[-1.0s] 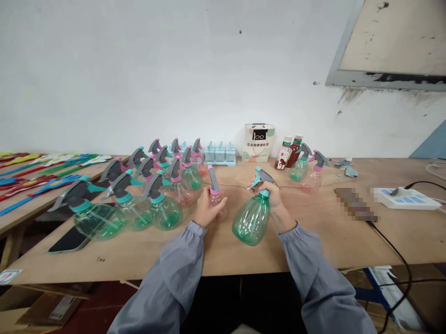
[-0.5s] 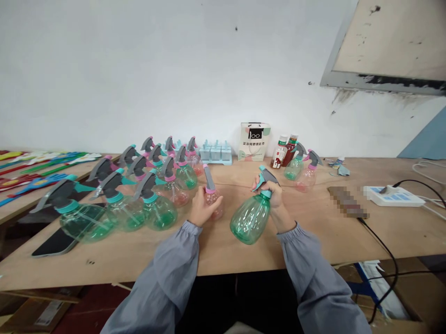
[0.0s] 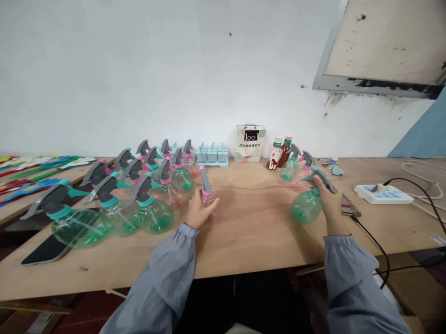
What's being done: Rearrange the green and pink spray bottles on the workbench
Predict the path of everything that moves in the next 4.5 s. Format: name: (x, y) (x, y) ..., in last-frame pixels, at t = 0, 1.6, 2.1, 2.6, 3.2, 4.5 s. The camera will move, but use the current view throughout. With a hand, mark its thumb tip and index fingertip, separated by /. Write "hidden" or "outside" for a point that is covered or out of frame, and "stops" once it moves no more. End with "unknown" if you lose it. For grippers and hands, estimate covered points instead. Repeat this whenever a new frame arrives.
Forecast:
green spray bottle with teal collar: (308, 201) (318, 189) stops
pink spray bottle: (209, 201) (209, 200) (209, 201) (214, 201) (241, 207) (244, 208)
green spray bottle with teal collar: (153, 212) (153, 212) (153, 212) (153, 212) (153, 212) (214, 192)
left hand: (216, 198)/(207, 193) (216, 199)/(208, 193) (216, 199)/(208, 193) (220, 203)/(212, 190) (228, 213)/(224, 195) (226, 196)/(211, 183)

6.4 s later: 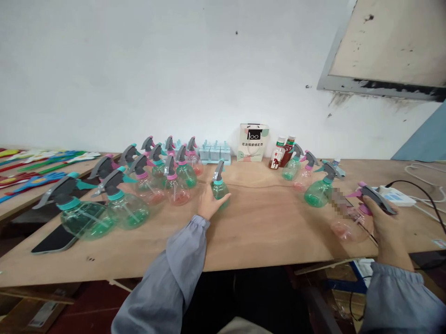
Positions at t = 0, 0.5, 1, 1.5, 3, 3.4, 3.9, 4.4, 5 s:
pink spray bottle: (351, 221) (339, 207) (335, 206) stops
green spray bottle with teal collar: (220, 189) (220, 190) (219, 190) (238, 201) (245, 213) (242, 215) (242, 211) (240, 211) (267, 193)
pink spray bottle: (176, 187) (176, 187) (176, 187) (176, 187) (216, 192) stops
left hand: (228, 194)/(215, 181) (229, 195)/(215, 181) (229, 196)/(215, 181) (242, 206)/(235, 192) (226, 202)/(216, 183) stops
right hand: (362, 195)/(368, 195) (341, 188)/(342, 188) (344, 198)/(377, 190) (230, 189)/(237, 171) (250, 189)/(246, 185) (246, 190)/(242, 185) (250, 188)/(248, 185) (248, 186)/(245, 184) (262, 179)/(266, 175)

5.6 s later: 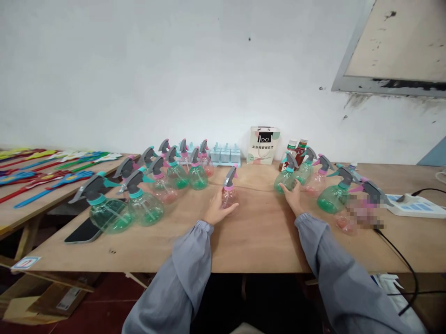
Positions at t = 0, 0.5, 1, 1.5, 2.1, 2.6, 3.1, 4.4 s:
green spray bottle with teal collar: (284, 179) (286, 172) stops
pink spray bottle: (229, 193) (229, 194) (232, 193) (249, 204) (255, 213) (250, 212) (250, 213) (292, 193)
green spray bottle with pink collar: (197, 173) (197, 173) (197, 173) (197, 173) (207, 180) (212, 190) stops
left hand: (237, 204)/(229, 185) (237, 204)/(229, 186) (237, 203)/(229, 184) (227, 189)/(216, 177) (215, 184)/(201, 173) (219, 194)/(206, 180) stops

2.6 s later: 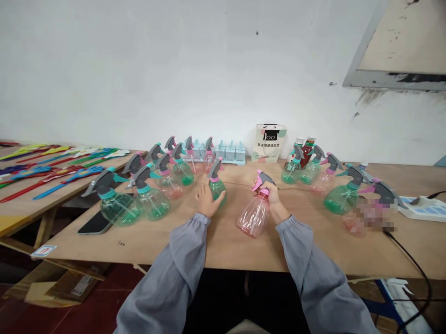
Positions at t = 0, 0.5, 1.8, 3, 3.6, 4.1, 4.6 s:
pink spray bottle: (254, 211) (255, 211) (298, 192) (307, 184) stops
green spray bottle with pink collar: (217, 187) (217, 188) (217, 188) (218, 187) (248, 203) (257, 207) (260, 208)
pink spray bottle: (210, 158) (210, 158) (210, 158) (210, 158) (210, 158) (217, 170) (221, 177)
left hand: (223, 191)/(210, 177) (223, 192)/(209, 178) (223, 191)/(210, 178) (225, 192)/(212, 178) (253, 212)/(243, 190) unknown
right hand: (259, 187)/(256, 184) (258, 187)/(255, 183) (301, 168)/(302, 168) (308, 180)/(325, 174) (248, 192)/(258, 174) (255, 194)/(256, 174) (256, 191)/(253, 176)

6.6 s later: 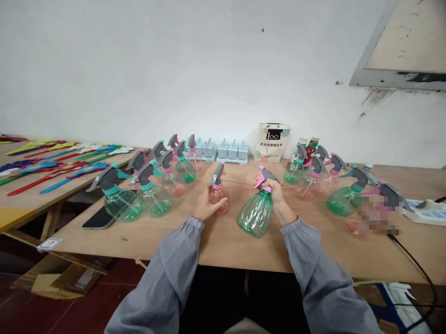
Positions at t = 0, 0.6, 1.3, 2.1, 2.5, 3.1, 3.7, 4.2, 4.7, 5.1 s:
green spray bottle with pink collar: (257, 210) (271, 211) (294, 207) (326, 202) stops
pink spray bottle: (218, 195) (218, 194) (219, 195) (229, 196) (245, 203) (259, 203) (253, 208) stops
pale green spray bottle with teal collar: (155, 196) (155, 196) (155, 196) (155, 196) (155, 196) (169, 190) (222, 190) (226, 190) stops
left hand: (225, 198)/(216, 185) (225, 198)/(216, 185) (226, 199)/(217, 186) (232, 202)/(226, 187) (230, 202)/(226, 187) (183, 189)/(164, 183) (227, 194)/(216, 179) (231, 199)/(220, 180) stops
right hand: (262, 185)/(257, 180) (273, 182)/(273, 179) unknown

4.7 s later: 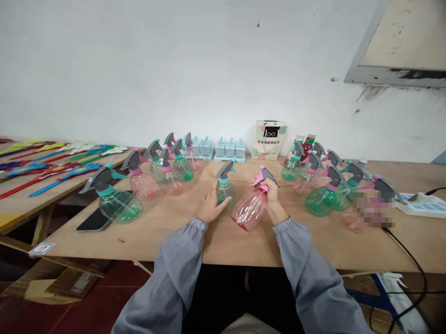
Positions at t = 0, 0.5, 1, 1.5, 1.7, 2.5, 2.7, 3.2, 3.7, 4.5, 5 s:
pink spray bottle: (252, 206) (251, 207) (254, 209) (341, 222) (346, 223) (344, 217) stops
pale green spray bottle with teal collar: (224, 188) (224, 189) (224, 189) (225, 190) (225, 189) (228, 192) (235, 195) (246, 197) (247, 199) (246, 203) (240, 202)
pink spray bottle: (172, 178) (172, 178) (172, 178) (172, 178) (172, 178) (172, 178) (172, 178) (172, 178) (187, 180) (214, 184) (220, 176)
left hand: (229, 197)/(219, 178) (230, 197)/(219, 178) (230, 197)/(219, 179) (230, 198)/(219, 178) (229, 197)/(219, 179) (231, 201)/(221, 180) (236, 207)/(229, 183) (195, 180)/(171, 168) (201, 185)/(180, 174) (221, 194)/(209, 177) (224, 195)/(214, 177)
right hand: (260, 183)/(258, 180) (262, 185)/(260, 180) (265, 183)/(263, 183) (352, 192)/(360, 201) (353, 194)/(370, 203) (354, 216)/(363, 212) (265, 196)/(271, 182) (244, 174)/(251, 168) (250, 177)/(248, 174) (253, 179)/(250, 177) (244, 167)/(242, 175)

